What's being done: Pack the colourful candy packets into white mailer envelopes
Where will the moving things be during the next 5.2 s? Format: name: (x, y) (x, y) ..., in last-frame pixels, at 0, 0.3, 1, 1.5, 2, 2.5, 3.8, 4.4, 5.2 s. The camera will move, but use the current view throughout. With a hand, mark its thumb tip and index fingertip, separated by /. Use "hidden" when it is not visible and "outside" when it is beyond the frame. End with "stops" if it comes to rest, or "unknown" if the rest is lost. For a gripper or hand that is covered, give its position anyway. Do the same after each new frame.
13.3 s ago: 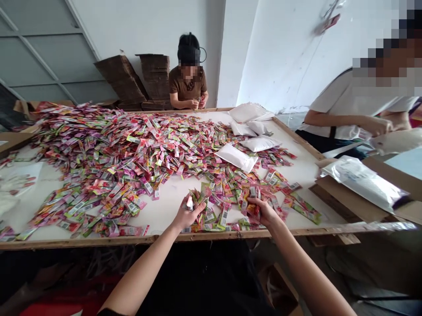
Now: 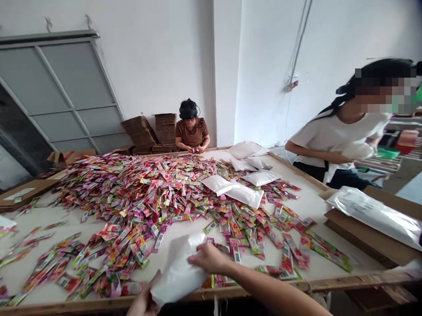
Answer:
white mailer envelope: (179, 269) (227, 177) (270, 206) stops
bunch of pink candy packets: hidden hidden hidden hidden hidden hidden (156, 230) (148, 226) (154, 255)
bunch of colourful candy packets: hidden hidden hidden hidden hidden hidden (187, 201) (186, 209) (183, 238)
left hand: (159, 270)/(158, 277) (161, 264)/(160, 268) (194, 314)/(191, 280) (135, 248)/(130, 239) (169, 259)/(168, 247) (157, 243)/(161, 239) (161, 231)/(160, 234) (153, 226)/(156, 228) (161, 257)/(152, 261)
right hand: (187, 266)/(193, 265) (233, 190)/(232, 185) (239, 199)/(244, 190) (203, 215)/(201, 207) (193, 238)/(196, 229) (196, 238)/(199, 236) (187, 206)/(188, 208) (185, 216)/(184, 215) (184, 244)/(189, 239)

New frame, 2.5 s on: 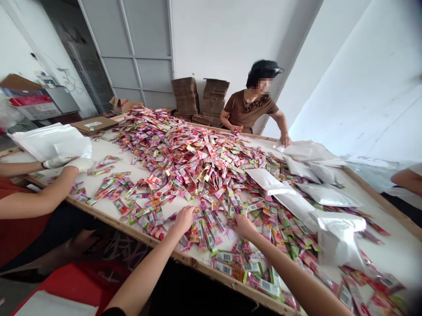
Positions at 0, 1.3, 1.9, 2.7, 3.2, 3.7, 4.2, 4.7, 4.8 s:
bunch of pink candy packets: hidden (197, 201) (191, 194) (190, 221) (190, 212) (204, 234) (187, 202) (199, 220) (194, 209)
bunch of colourful candy packets: hidden (236, 187) (228, 193) (217, 218) (208, 222) (214, 232) (232, 203) (219, 211) (230, 210)
left hand: (194, 212)/(197, 209) (202, 204)/(199, 206) (195, 197)/(196, 198) (196, 226)/(187, 225) (195, 215)/(185, 209) (201, 241)/(202, 236) (193, 207)/(193, 208) (199, 224)/(201, 220) (199, 209)/(200, 210)
right hand: (233, 225)/(235, 224) (235, 192)/(235, 194) (227, 199)/(225, 198) (218, 224)/(223, 222) (204, 227)/(213, 226) (213, 239)/(217, 236) (227, 208)/(232, 206) (219, 216)/(218, 211) (226, 209)/(225, 208)

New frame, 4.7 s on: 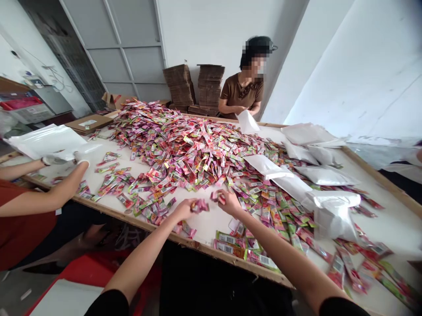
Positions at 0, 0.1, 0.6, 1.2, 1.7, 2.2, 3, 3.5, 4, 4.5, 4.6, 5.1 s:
bunch of pink candy packets: (199, 206) (194, 196) (213, 198) (201, 182) (193, 193) (205, 208) (201, 172) (204, 185) (200, 188) stops
bunch of colourful candy packets: (218, 197) (228, 195) (230, 200) (228, 179) (243, 186) (228, 210) (233, 179) (238, 200) (230, 217) (299, 198) (295, 202) (277, 173)
left hand: (200, 210)/(202, 206) (199, 196)/(200, 197) (222, 207)/(221, 203) (203, 187)/(201, 186) (197, 198)/(196, 196) (216, 214)/(217, 198) (203, 178)/(202, 179) (201, 189)/(202, 185) (196, 192)/(198, 188) stops
right hand: (219, 201)/(218, 197) (224, 195)/(224, 194) (221, 208)/(221, 205) (227, 181)/(228, 179) (238, 194)/(241, 193) (221, 223)/(216, 202) (224, 185)/(229, 183) (234, 192)/(234, 196) (228, 231)/(230, 222) (290, 201)/(298, 201) (287, 208)/(294, 207) (271, 180)/(275, 178)

